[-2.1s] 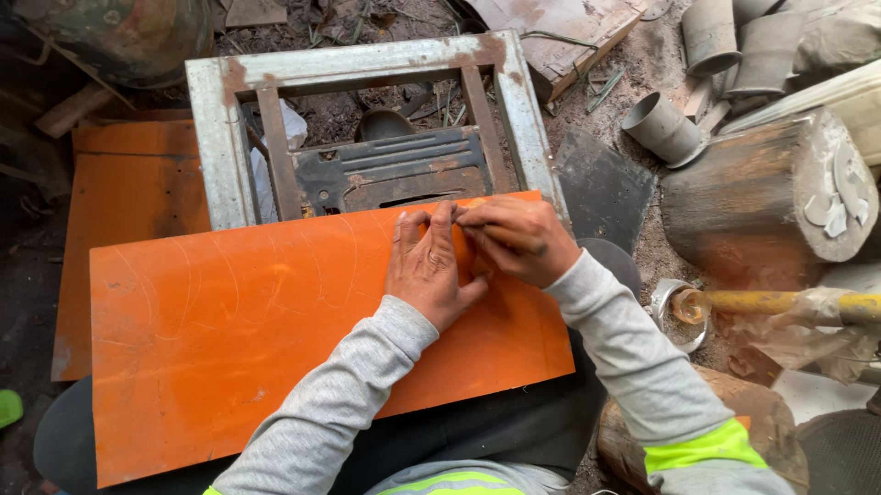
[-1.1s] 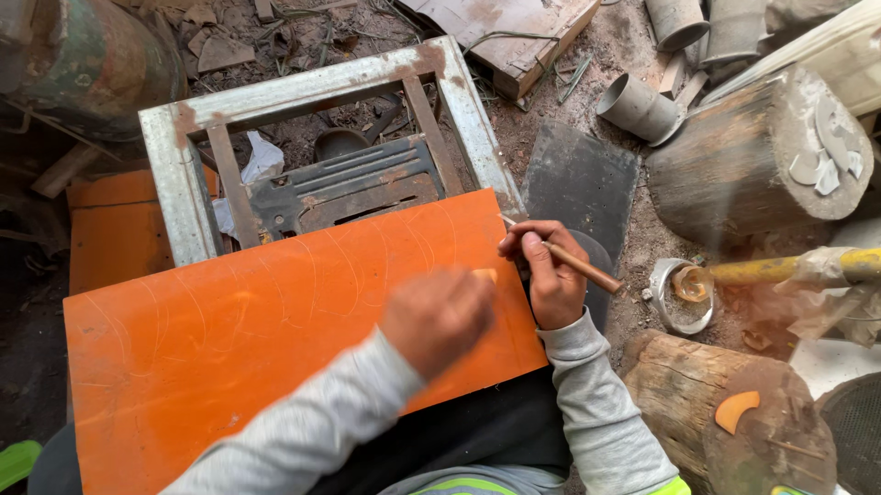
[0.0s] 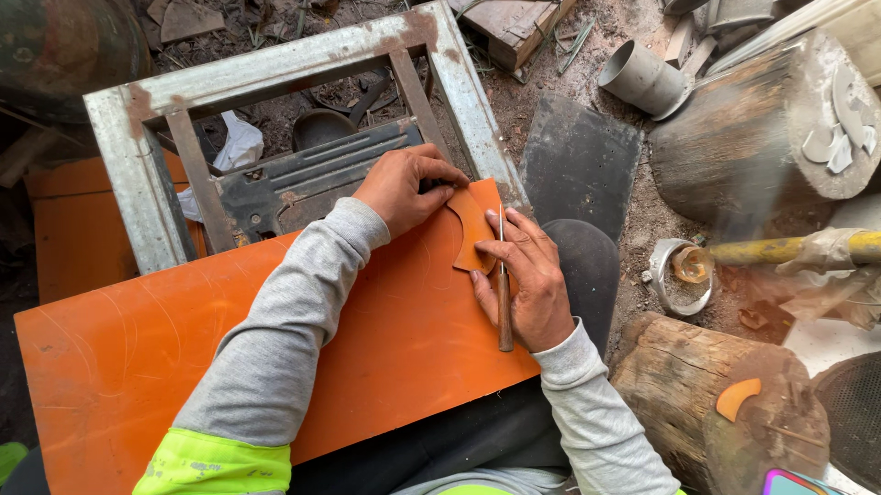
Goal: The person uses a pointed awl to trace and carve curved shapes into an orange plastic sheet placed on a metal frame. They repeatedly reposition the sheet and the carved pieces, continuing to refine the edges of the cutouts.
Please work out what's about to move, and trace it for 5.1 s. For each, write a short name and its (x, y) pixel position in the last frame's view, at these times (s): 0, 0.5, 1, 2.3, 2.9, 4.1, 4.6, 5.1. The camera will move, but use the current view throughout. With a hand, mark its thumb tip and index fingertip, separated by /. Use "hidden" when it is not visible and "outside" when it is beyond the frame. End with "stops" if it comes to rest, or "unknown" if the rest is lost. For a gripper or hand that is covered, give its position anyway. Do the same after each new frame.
wooden-handled awl: (504, 292) (507, 291) (508, 290) (505, 295) (573, 203) (532, 214) (562, 322) (527, 324)
left hand: (448, 191)/(462, 182) (451, 193)/(462, 182) (449, 193)/(461, 183) (455, 261)/(466, 219) (465, 266)/(465, 226) (471, 269)/(464, 233) (469, 272)/(463, 232) (455, 260)/(463, 244)
right hand: (477, 273)/(482, 246) (480, 275)/(482, 250) (481, 274)/(484, 251) (481, 278)/(482, 251) (530, 183)/(526, 185) (492, 196)/(487, 195) (514, 302)/(504, 304) (491, 296)/(485, 285)

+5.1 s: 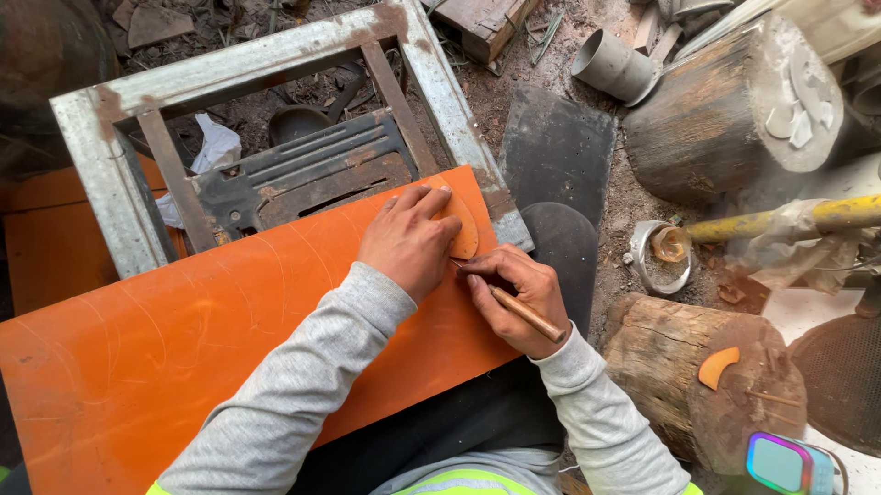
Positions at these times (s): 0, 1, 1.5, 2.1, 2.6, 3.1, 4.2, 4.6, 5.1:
large orange sheet with scribed curves: (268, 344) (268, 344) (268, 344) (268, 344) (268, 344) (268, 344) (253, 354) (288, 287) (319, 248)
wooden-handled awl: (512, 304) (447, 102) (432, 116) (557, 130) (468, 191) (466, 169) (436, 344) (443, 358) (426, 374)
curved orange template piece: (464, 227) (450, 192) (435, 192) (468, 217) (443, 210) (441, 216) (216, 408) (276, 356) (315, 394)
left hand: (439, 246)/(446, 230) (472, 246)/(466, 218) (472, 241)/(466, 204) (461, 253)/(458, 213) (455, 252)/(424, 177) (457, 251)/(418, 178) (285, 448)/(233, 404) (310, 410)/(292, 374) (288, 382)/(290, 371)
right hand: (475, 278)/(469, 268) (432, 137)/(438, 143) (419, 153)/(425, 157) (511, 153)/(509, 163) (450, 212)/(450, 217) (449, 195)/(450, 191) (426, 360)/(422, 353) (421, 338)/(414, 315) (385, 369)/(381, 331)

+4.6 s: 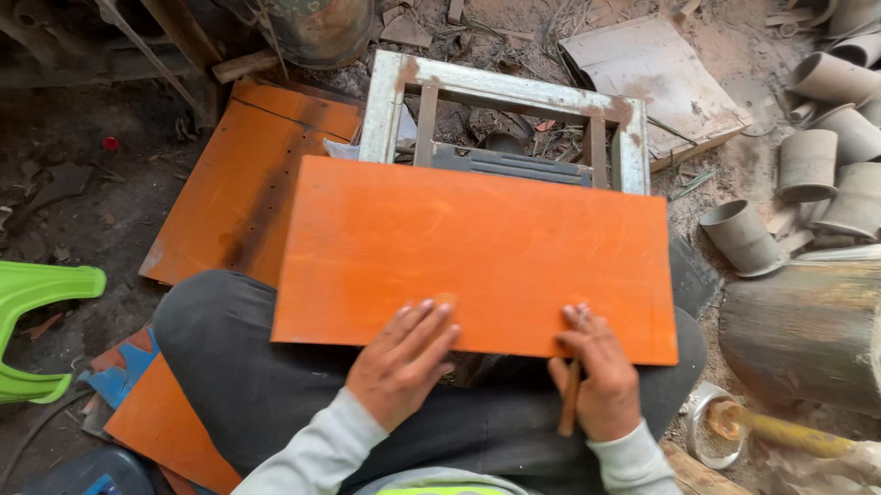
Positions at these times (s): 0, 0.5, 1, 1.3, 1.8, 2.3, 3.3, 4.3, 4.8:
large orange sheet with scribed curves: (476, 258) (545, 241) (563, 242) (586, 223) (574, 200) (572, 203) (594, 214) stops
wooden-handled awl: (571, 385) (583, 385) (634, 306) (663, 269) (502, 234) hidden hidden hidden hidden
curved orange template piece: (442, 305) (479, 350) (581, 274) (607, 242) (473, 207) (552, 216) (508, 251) (512, 234) (488, 235)
left hand: (440, 364)/(451, 326) (465, 328)/(465, 321) (396, 317)/(372, 262) (428, 314)/(412, 267) (413, 201)/(407, 186) (467, 279)/(461, 212) (459, 413)/(459, 414) (461, 349)/(461, 339) (409, 388)/(418, 372)
right hand: (554, 359)/(566, 335) (544, 363)/(558, 330) (609, 275)/(605, 269) (640, 240)/(639, 235) (508, 212)/(505, 206) (584, 220)/(577, 218) (531, 233)/(533, 231) (511, 249)/(523, 218) (504, 248)/(498, 234)

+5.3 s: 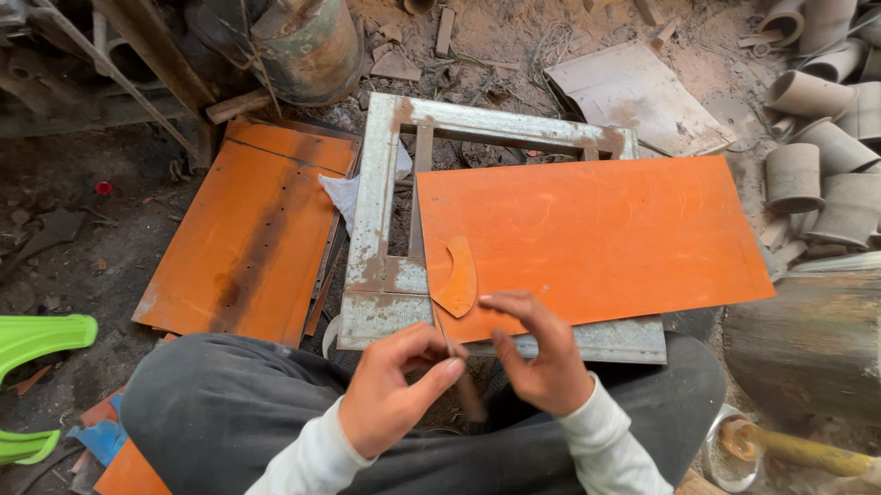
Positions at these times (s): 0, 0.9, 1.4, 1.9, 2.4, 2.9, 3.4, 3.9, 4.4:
wooden-handled awl: (461, 378) (481, 304) stops
curved orange template piece: (461, 278) (454, 261) (443, 261) (441, 253) stops
left hand: (453, 370)/(456, 364) (415, 254)/(411, 230) (421, 247)/(417, 243) (421, 248)/(417, 243) (408, 244)/(417, 236) (418, 246)/(415, 240) stops
right hand: (495, 336)/(486, 302) (444, 303)/(458, 267) (444, 306)/(451, 275) stops

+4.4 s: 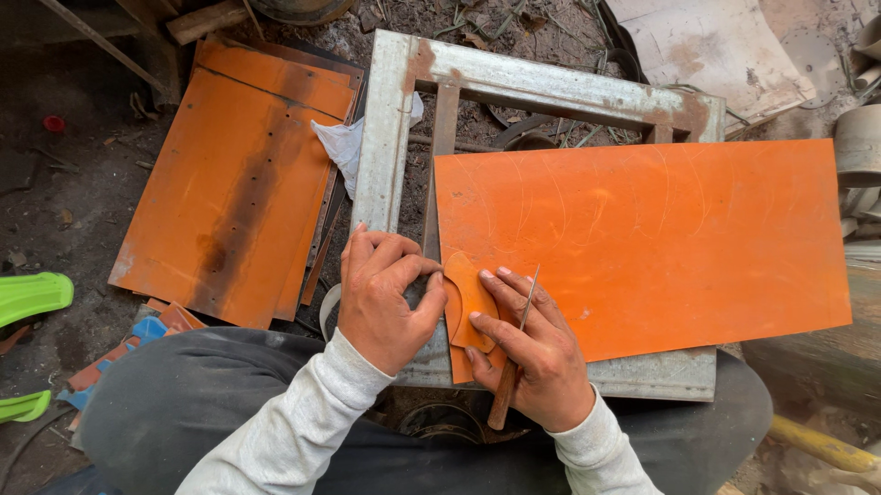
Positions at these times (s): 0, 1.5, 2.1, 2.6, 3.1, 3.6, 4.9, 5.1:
wooden-handled awl: (512, 360) (504, 365) (514, 368) (522, 371) (522, 365) (523, 366) (547, 259) (547, 263)
left hand: (435, 279)/(433, 273) (425, 275)/(430, 268) (459, 342)/(465, 306) (451, 342)/(467, 311) (455, 353)/(466, 306) (455, 353)/(466, 305) (466, 353)/(464, 305) (467, 351)/(465, 303)
right hand: (471, 351)/(475, 315) (470, 356)/(474, 326) (485, 366)/(482, 325) (487, 367)/(492, 338) (488, 359)/(492, 328) (487, 358)/(492, 329) (502, 256)/(492, 257) (502, 257)/(488, 253)

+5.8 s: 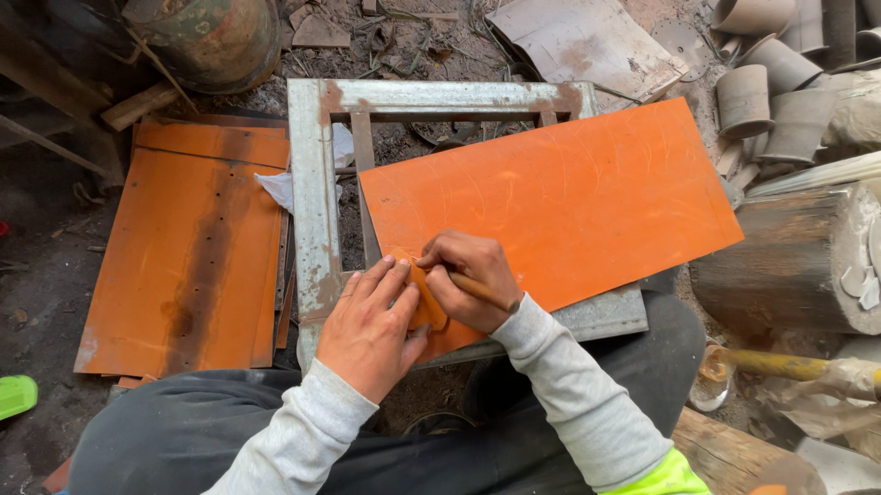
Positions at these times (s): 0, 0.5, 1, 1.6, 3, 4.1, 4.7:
wooden-handled awl: (471, 286) (508, 398) (474, 381) (573, 264) (437, 170) (428, 260) (531, 263)
curved orange template piece: (424, 294) (422, 301) (420, 300) (423, 295) hidden (408, 277) (421, 285)
left hand: (418, 332)/(410, 288) (421, 336)/(411, 295) (408, 320)/(412, 300) (422, 313)/(421, 296) (438, 307)/(432, 287) (434, 317)/(383, 255) (428, 316)/(388, 255)
right hand: (435, 264)/(430, 263) (468, 365)/(455, 356) (436, 360)/(423, 350) (512, 259)/(503, 256) (420, 203)/(423, 207) (414, 294)/(418, 289) (480, 247)/(469, 243)

